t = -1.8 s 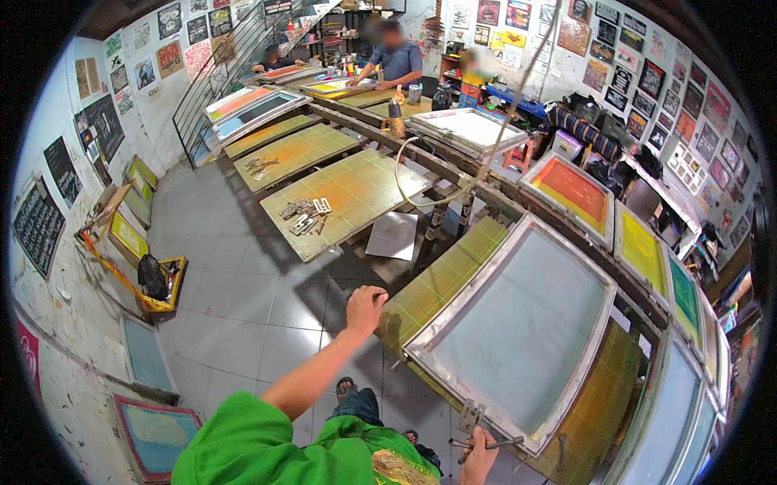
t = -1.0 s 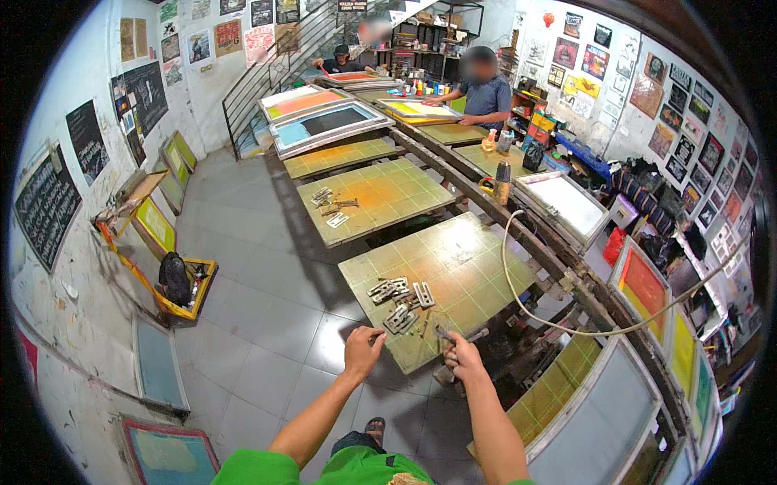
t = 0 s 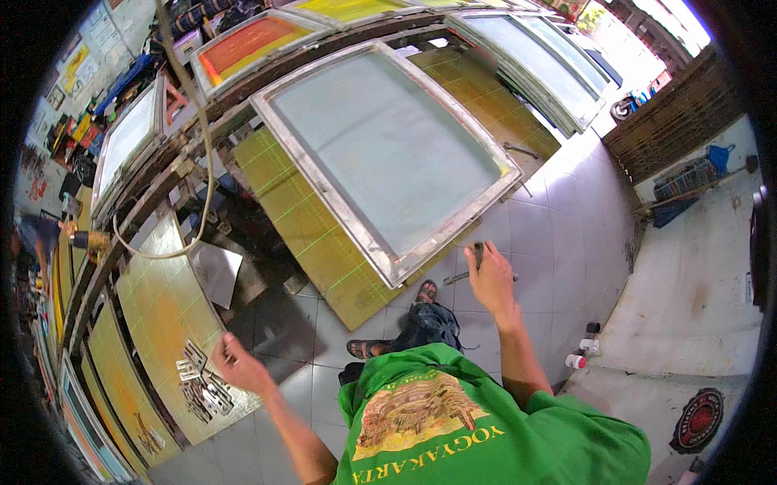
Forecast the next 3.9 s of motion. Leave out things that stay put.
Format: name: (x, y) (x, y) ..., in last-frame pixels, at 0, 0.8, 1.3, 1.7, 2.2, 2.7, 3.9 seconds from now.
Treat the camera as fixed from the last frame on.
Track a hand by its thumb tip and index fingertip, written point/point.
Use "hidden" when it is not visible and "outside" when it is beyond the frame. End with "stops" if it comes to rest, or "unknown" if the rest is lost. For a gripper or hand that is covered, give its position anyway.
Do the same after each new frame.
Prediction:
Y-shaped socket wrench: (478, 267) (479, 222) (479, 226) (471, 233) (496, 247) (487, 240) (476, 231)
small dark bolt: hidden (357, 266) (357, 299) (370, 280) stops
left hand: (229, 338)/(225, 336) (355, 249)/(348, 246) (352, 281)/(338, 280) (371, 264)/(354, 264) (372, 263)/(357, 264) (370, 264)/(359, 265) (372, 266)/(361, 270)
right hand: (465, 252)/(473, 249) (473, 219)/(481, 217) (468, 226)/(477, 222) (464, 234)/(471, 226) (486, 234)/(490, 241) (481, 235)/(484, 238) (467, 231)/(473, 226)

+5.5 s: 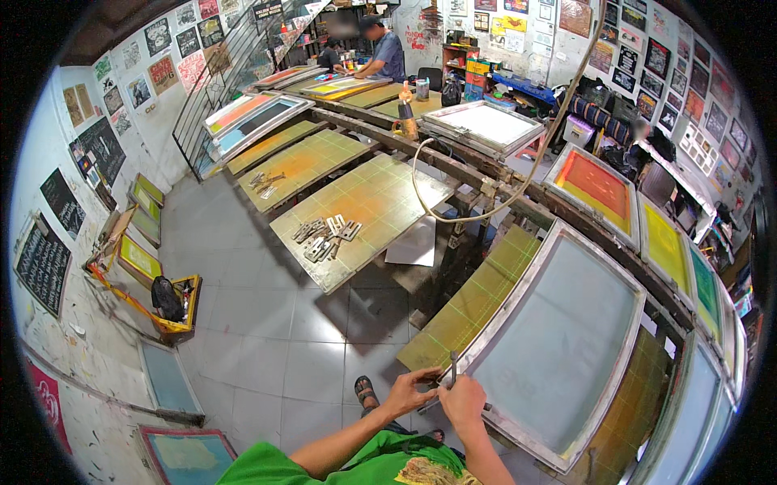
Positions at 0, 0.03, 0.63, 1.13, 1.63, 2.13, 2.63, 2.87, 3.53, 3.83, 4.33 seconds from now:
Y-shaped socket wrench: (453, 381) (452, 379) (449, 379) (455, 391) (517, 449) (515, 445) (511, 438) (474, 410) (452, 390) (462, 404) (393, 352)
small dark bolt: (429, 383) (428, 382) (428, 376) (425, 378) (427, 379) (421, 366) (428, 375) (429, 379) (426, 372) (414, 362) hidden
left hand: (438, 389)/(440, 367) (439, 390)/(440, 367) (440, 383)/(443, 366) (438, 381)/(440, 372) (434, 379)/(430, 375) (433, 367)/(428, 367) (440, 373)/(435, 372) (441, 378)/(436, 376) (440, 377)/(438, 381) (420, 369)/(424, 371) (373, 326)/(382, 332)
right hand: (440, 386)/(454, 387) (441, 385)/(455, 386) (438, 382)/(449, 382) (448, 387)/(457, 392) (514, 441)/(521, 449) (513, 437)/(517, 444) (504, 430)/(504, 434) (465, 402)/(468, 404) (445, 388)/(453, 392) (454, 391)/(457, 394) (379, 343)/(389, 343)

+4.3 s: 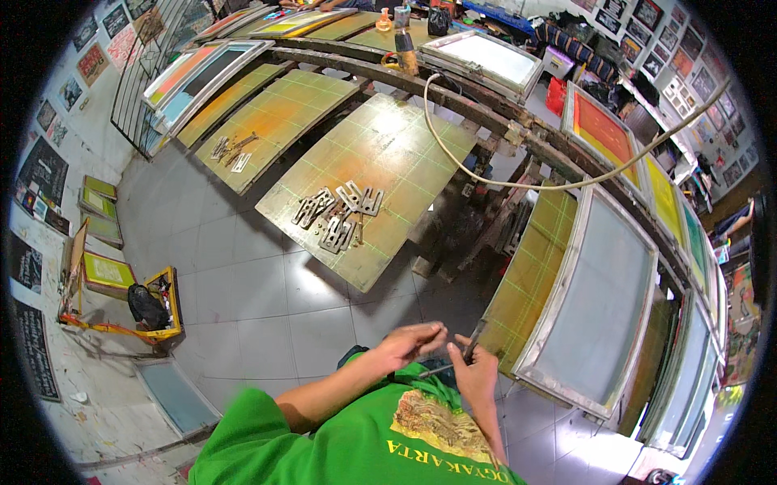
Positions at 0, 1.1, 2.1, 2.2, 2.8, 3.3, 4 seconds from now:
Y-shaped socket wrench: (467, 354) (474, 338) (484, 427) (485, 427) (484, 410) (478, 407) (490, 410)
flat metal spanner: (621, 412) (621, 412) (615, 402) (615, 403) (630, 408) (551, 400) (534, 387)
left hand: (434, 326)/(443, 329) (472, 320)/(484, 332) (489, 407)/(493, 412) (491, 407)/(495, 411) (493, 399)/(489, 405) (490, 397)/(488, 409) (501, 392)/(494, 412)
right hand: (452, 349)/(458, 343) (500, 360)/(509, 334) (618, 409)/(622, 409) (615, 412)/(619, 411) (626, 411)/(633, 404) (554, 402)/(557, 400) (533, 387)/(538, 387)

